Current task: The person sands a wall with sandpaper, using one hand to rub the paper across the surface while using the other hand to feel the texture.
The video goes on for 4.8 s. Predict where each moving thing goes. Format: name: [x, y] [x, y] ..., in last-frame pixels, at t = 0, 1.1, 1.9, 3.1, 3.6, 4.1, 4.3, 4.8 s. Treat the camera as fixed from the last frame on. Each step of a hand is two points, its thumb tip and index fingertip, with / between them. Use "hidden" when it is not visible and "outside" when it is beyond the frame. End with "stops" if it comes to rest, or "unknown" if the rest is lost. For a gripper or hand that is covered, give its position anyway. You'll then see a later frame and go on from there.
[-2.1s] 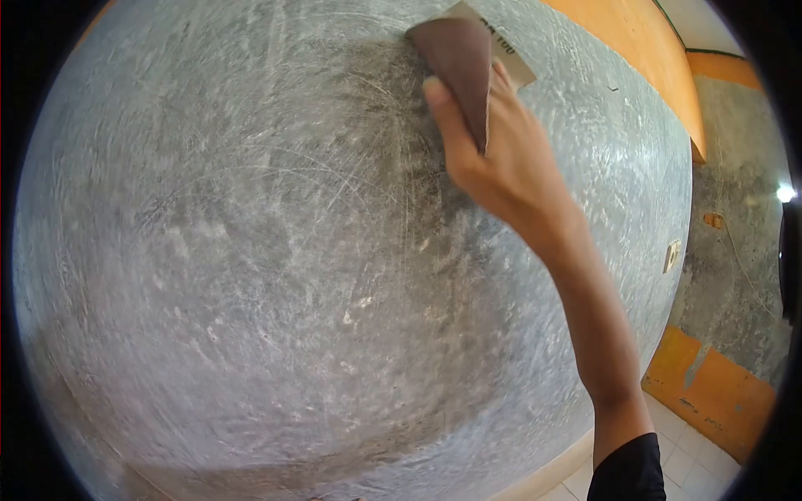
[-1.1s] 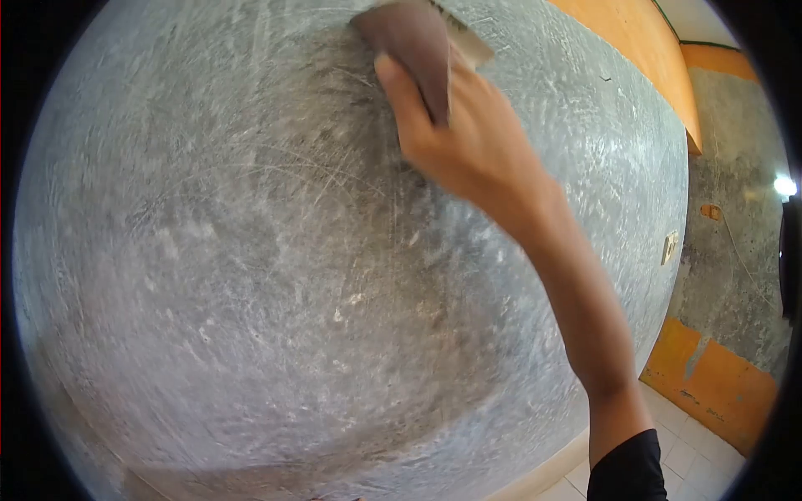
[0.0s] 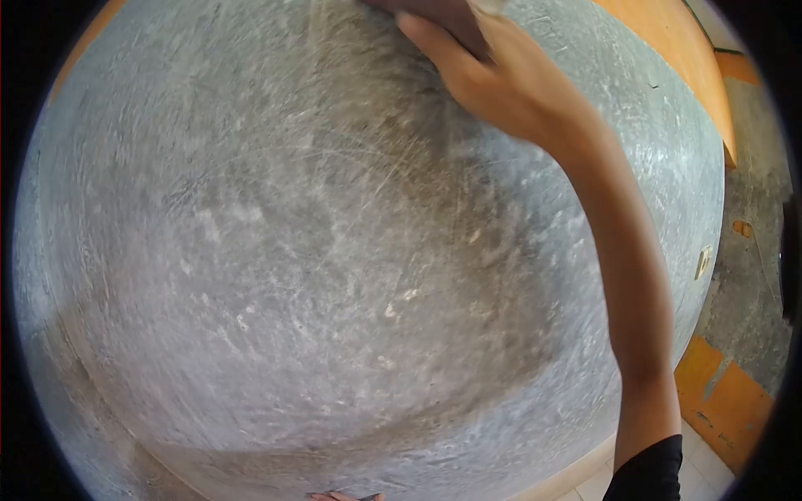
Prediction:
folded brown sandpaper sheet: [445, 15] outside outside outside outside outside outside outside
right hand: [422, 8]/outside outside outside outside outside outside outside outside

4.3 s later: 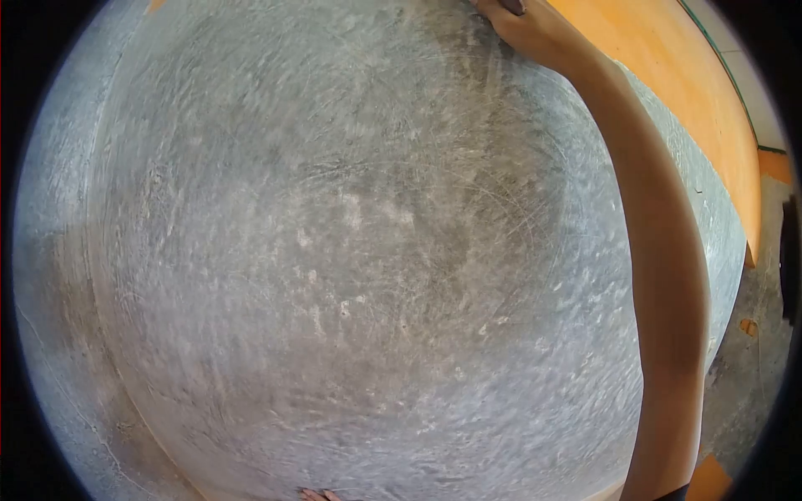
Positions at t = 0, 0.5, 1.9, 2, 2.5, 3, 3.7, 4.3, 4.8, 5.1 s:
folded brown sandpaper sheet: [513, 6] [521, 11] [499, 38] [509, 36] [512, 31] [479, 21] [485, 55] [516, 68] [501, 75] [459, 102]
left hand: outside/[324, 492] outside/[323, 491] outside/[320, 490] outside/[320, 490] outside/[320, 489] outside/[322, 490] outside/[321, 491] outside [342, 490]/[380, 493] [340, 488]/[378, 491]
right hand: outside [486, 2]/outside [471, 16]/outside [479, 21]/[472, 2] [497, 30]/[510, 3] [475, 35]/[479, 23] [498, 84]/[495, 50] [516, 106]/[502, 80] [503, 123]/[493, 100] [488, 125]/[478, 90]

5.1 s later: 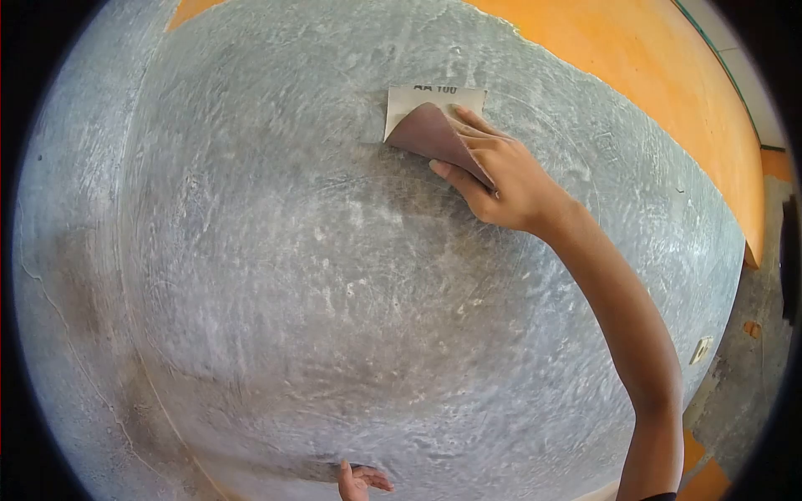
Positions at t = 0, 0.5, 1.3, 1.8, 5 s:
folded brown sandpaper sheet: [435, 129] [445, 112] [445, 111] [433, 126] hidden

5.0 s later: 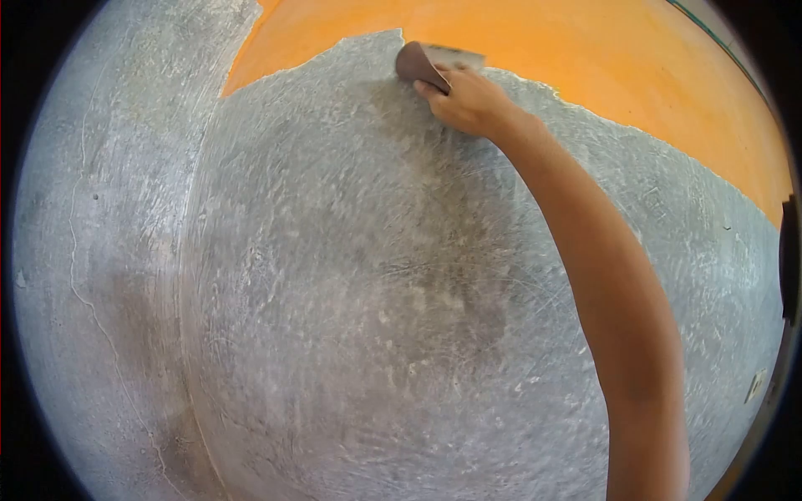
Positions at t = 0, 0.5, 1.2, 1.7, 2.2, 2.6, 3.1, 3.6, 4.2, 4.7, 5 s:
folded brown sandpaper sheet: hidden hidden [417, 483] [411, 481] [393, 454] [372, 446] [352, 459] [347, 452] [346, 449] [350, 469] [343, 454]

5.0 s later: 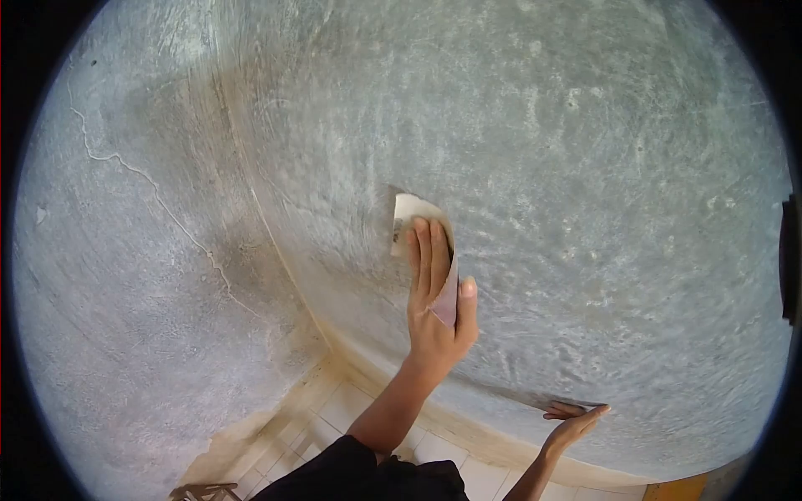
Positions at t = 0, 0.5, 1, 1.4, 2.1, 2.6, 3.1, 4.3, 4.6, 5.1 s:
folded brown sandpaper sheet: [429, 243] [435, 242] [448, 266] [454, 271] [491, 277] [518, 281] [538, 298] [463, 344] [458, 361] [450, 344]
left hand: [470, 285]/[437, 237] [482, 288]/[446, 240] [490, 301]/[449, 252] [504, 307]/[452, 260] [535, 316]/[489, 268] [564, 330]/[519, 280] [569, 351]/[541, 298] [500, 374]/[474, 344] [484, 379]/[463, 352] [483, 370]/[460, 342]
right hand: [607, 407]/[562, 408] [602, 404]/[557, 409] [590, 397]/[554, 406] [576, 399]/[551, 406] [542, 398]/[536, 397] [568, 394]/[540, 400] [570, 394]/[540, 400] [574, 395]/[538, 400] [581, 402]/[540, 401] [581, 401]/[539, 401]

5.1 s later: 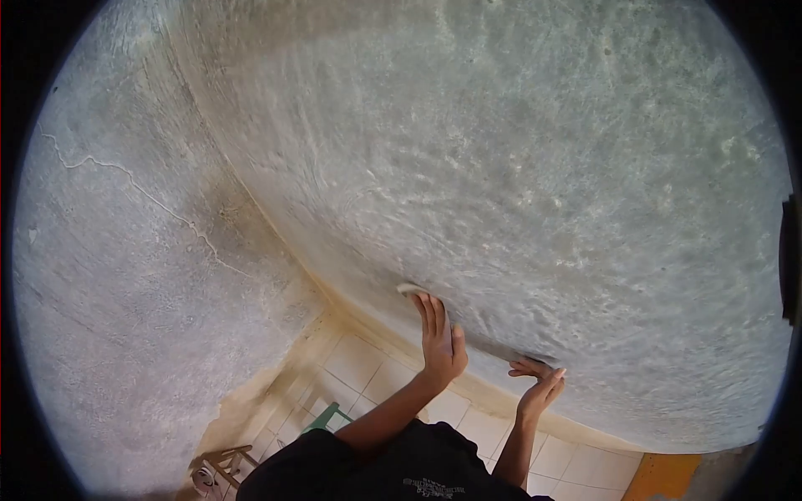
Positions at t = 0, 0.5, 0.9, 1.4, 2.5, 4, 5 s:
folded brown sandpaper sheet: [421, 298] [396, 288] [394, 284] [384, 277] [402, 290] [405, 293] [390, 270]
left hand: [457, 326]/[432, 296] [425, 298]/[399, 269] [420, 294]/[401, 264] [414, 291]/[401, 267] [424, 295]/[411, 269] [431, 302]/[407, 272] [429, 291]/[403, 256]

